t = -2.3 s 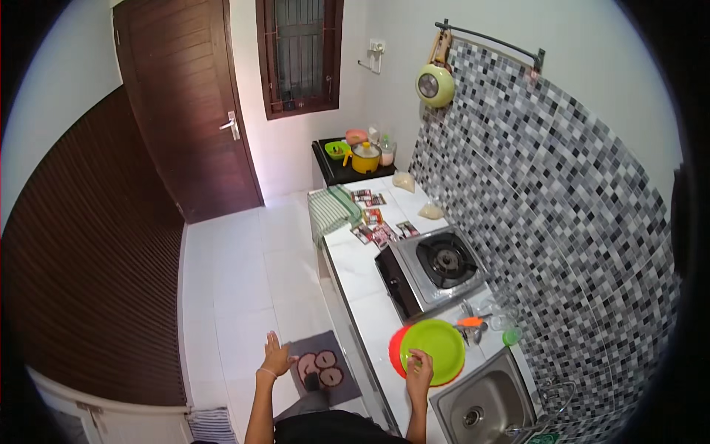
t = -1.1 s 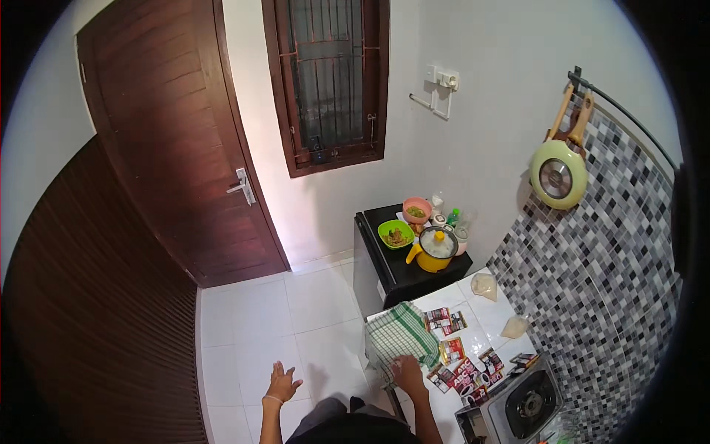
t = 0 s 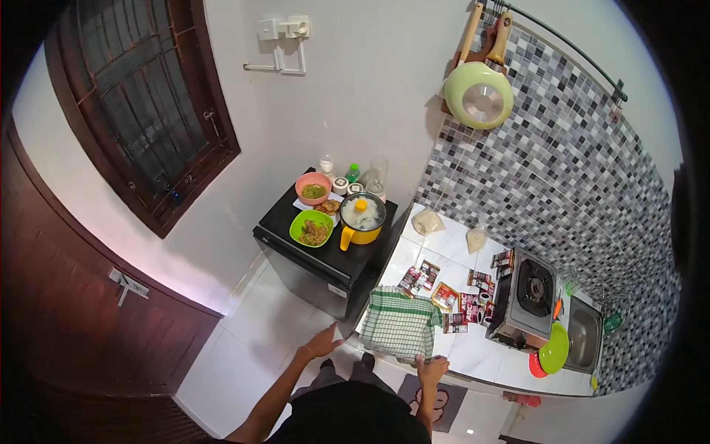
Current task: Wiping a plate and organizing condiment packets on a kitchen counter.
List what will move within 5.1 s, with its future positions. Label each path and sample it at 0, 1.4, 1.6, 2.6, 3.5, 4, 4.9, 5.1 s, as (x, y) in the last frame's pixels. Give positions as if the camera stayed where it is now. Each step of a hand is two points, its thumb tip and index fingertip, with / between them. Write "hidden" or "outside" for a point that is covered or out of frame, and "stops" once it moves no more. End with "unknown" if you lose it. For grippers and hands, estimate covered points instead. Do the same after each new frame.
green and white checked dish towel: (399, 323) (391, 328) (395, 344) (426, 346) (416, 345) (432, 353) (448, 349) (451, 350)
left hand: (344, 341)/(338, 321) (344, 324)/(341, 318) (340, 309)/(343, 306) (371, 328)/(379, 321) (367, 308)/(365, 307) (363, 309)/(358, 298) (457, 340)/(460, 331) (457, 336)/(458, 319)
right hand: (419, 356)/(440, 355) (433, 351)/(437, 349) (449, 346)/(449, 342) (490, 357)/(490, 345) (489, 357)/(488, 352) (496, 370)/(501, 364) (454, 349)/(468, 331) (463, 348)/(474, 328)

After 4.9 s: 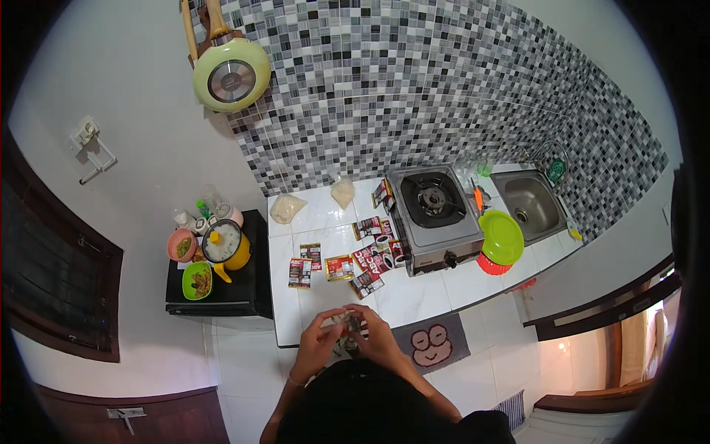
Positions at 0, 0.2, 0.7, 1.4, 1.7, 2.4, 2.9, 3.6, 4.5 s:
green and white checked dish towel: (349, 330) (354, 328) (343, 314) (337, 309) (356, 315) (350, 326) (392, 327) (360, 327) (522, 361)
left hand: (340, 323)/(341, 311) (338, 319)/(332, 301) (313, 310)/(315, 301) (305, 293)/(306, 294) (346, 311)/(350, 309) (346, 285)/(365, 290) (363, 321)/(381, 324) (362, 287)/(363, 291) (511, 328)/(507, 360)
right hand: (350, 330)/(352, 306) (361, 323)/(357, 299) (376, 303)/(371, 281) (373, 305)/(377, 298) (341, 322)/(356, 305) (377, 318)/(368, 318) (360, 329)/(365, 326) (393, 326)/(383, 346) (498, 365)/(505, 367)

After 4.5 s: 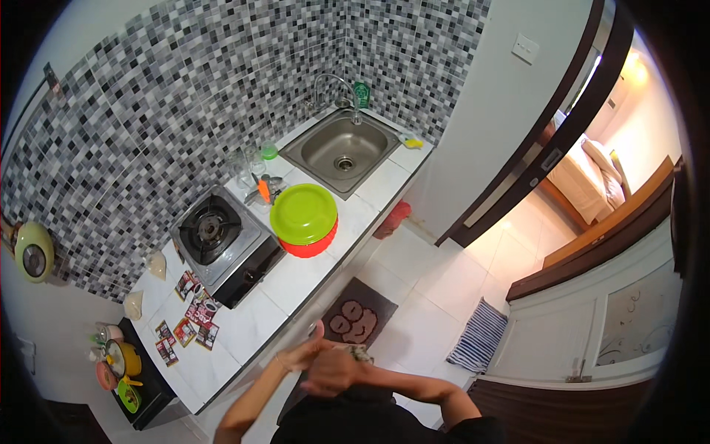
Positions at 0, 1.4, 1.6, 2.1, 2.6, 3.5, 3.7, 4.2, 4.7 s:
green and white checked dish towel: (353, 354) (349, 113) (336, 117) (342, 110) (349, 81) (320, 76) (338, 87) (370, 96) (365, 131)
left hand: (315, 327)/(348, 352) (365, 109)/(358, 116) (362, 124)/(352, 129) (354, 119)/(348, 122) (343, 83)/(345, 88) (308, 71)/(314, 75) (320, 81)/(328, 84) (372, 113)/(358, 88) (368, 103)/(382, 130)
right hand: (301, 383)/(317, 381) (317, 93)/(331, 96) (309, 105)/(323, 106) (322, 88)/(331, 96) (340, 58)/(344, 66) (345, 96)/(352, 101) (360, 61)/(365, 75) (385, 63)/(380, 81) (373, 166)/(378, 150)

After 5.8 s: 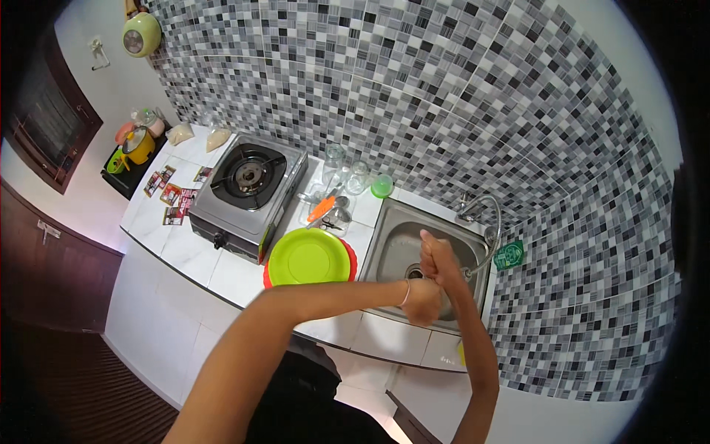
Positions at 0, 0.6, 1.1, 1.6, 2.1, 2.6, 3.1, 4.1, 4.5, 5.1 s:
green and white checked dish towel: (430, 280) (411, 231) (242, 303) (269, 324) (272, 326) (266, 331) (262, 327) (203, 281) (251, 261) (331, 250)
stack of plastic plates with lime green top: (308, 262) (308, 262) (308, 262) (306, 268) (306, 273) (305, 283) (384, 258) (342, 280) (313, 286) (307, 286)
red scalloped plastic plate: (313, 270) (313, 270) (313, 270) (301, 274) (303, 277) (284, 282) (300, 282) (235, 214) (301, 193) (421, 209)
left hand: (425, 318)/(415, 311) (434, 216)/(423, 223) (264, 267)/(262, 275) (265, 289)/(268, 297) (265, 292)/(270, 299) (258, 295)/(260, 303) (258, 291)/(261, 297) (191, 236)/(195, 240) (264, 214)/(265, 214) (400, 220)/(397, 213)
right hand: (424, 229)/(436, 256) (413, 238)/(408, 241) (349, 263)/(342, 265) (345, 269)/(340, 272) (345, 275)/(342, 271) (344, 283)/(338, 278) (389, 288)/(388, 281) (374, 294)/(371, 287) (348, 292)/(344, 287) (345, 289)/(341, 286)

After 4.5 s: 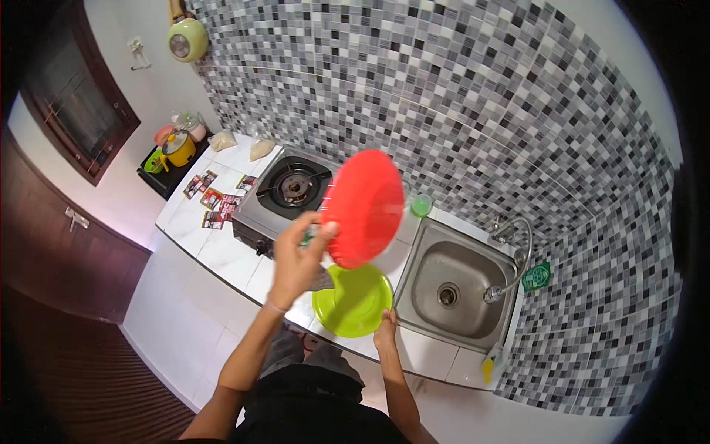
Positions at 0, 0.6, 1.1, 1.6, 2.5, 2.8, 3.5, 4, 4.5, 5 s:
green and white checked dish towel: (315, 266) (387, 263) (401, 258) (351, 280) (196, 291) (162, 251) (109, 237) (161, 179) (165, 169) (170, 200)
red scalloped plastic plate: (364, 209) (465, 232) (439, 235) (395, 228) (125, 242) (100, 269) (110, 221) (113, 189) (128, 178) (137, 169)
left hand: (333, 224)/(331, 225) (452, 239)/(448, 233) (439, 238)/(434, 234) (357, 232)/(357, 238) (111, 264)/(119, 267) (93, 280)/(101, 285) (98, 236)/(105, 238) (104, 194)/(109, 196) (121, 172)/(125, 177) (127, 165)/(132, 167)
right hand: (385, 308)/(382, 302) (382, 304)/(379, 301) (372, 313)/(379, 303) (376, 299)/(376, 284) (216, 284)/(208, 279) (173, 253)/(172, 250) (106, 260)/(102, 249) (152, 202)/(154, 195) (154, 172)/(158, 174) (166, 205)/(169, 204)

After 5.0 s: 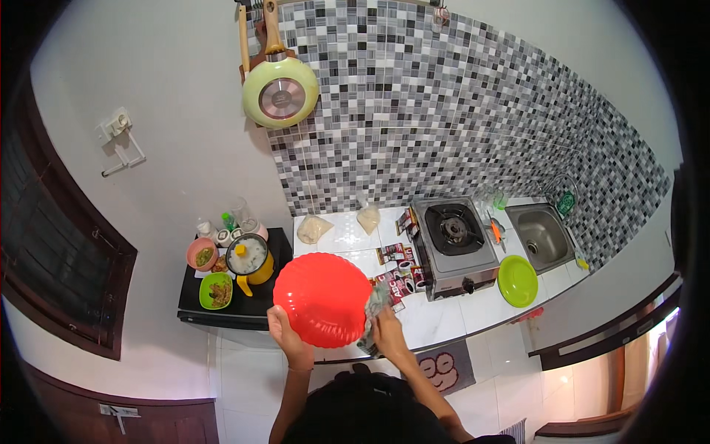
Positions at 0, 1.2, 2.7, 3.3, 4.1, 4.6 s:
green and white checked dish towel: (376, 311) (328, 302) (352, 319) (376, 271) (350, 292) (325, 283)
red scalloped plastic plate: (323, 300) (375, 314) (368, 324) (352, 312) (330, 291) (346, 293)
left hand: (276, 308)/(288, 306) (324, 313)/(327, 304) (361, 352)/(357, 340) (358, 344)/(351, 333) (297, 306)/(318, 318) (310, 299)/(326, 317)
right hand: (374, 319)/(376, 316) (335, 313)/(326, 282) (343, 299)/(351, 302) (381, 263)/(380, 253) (341, 318)/(342, 294) (318, 320)/(321, 291)

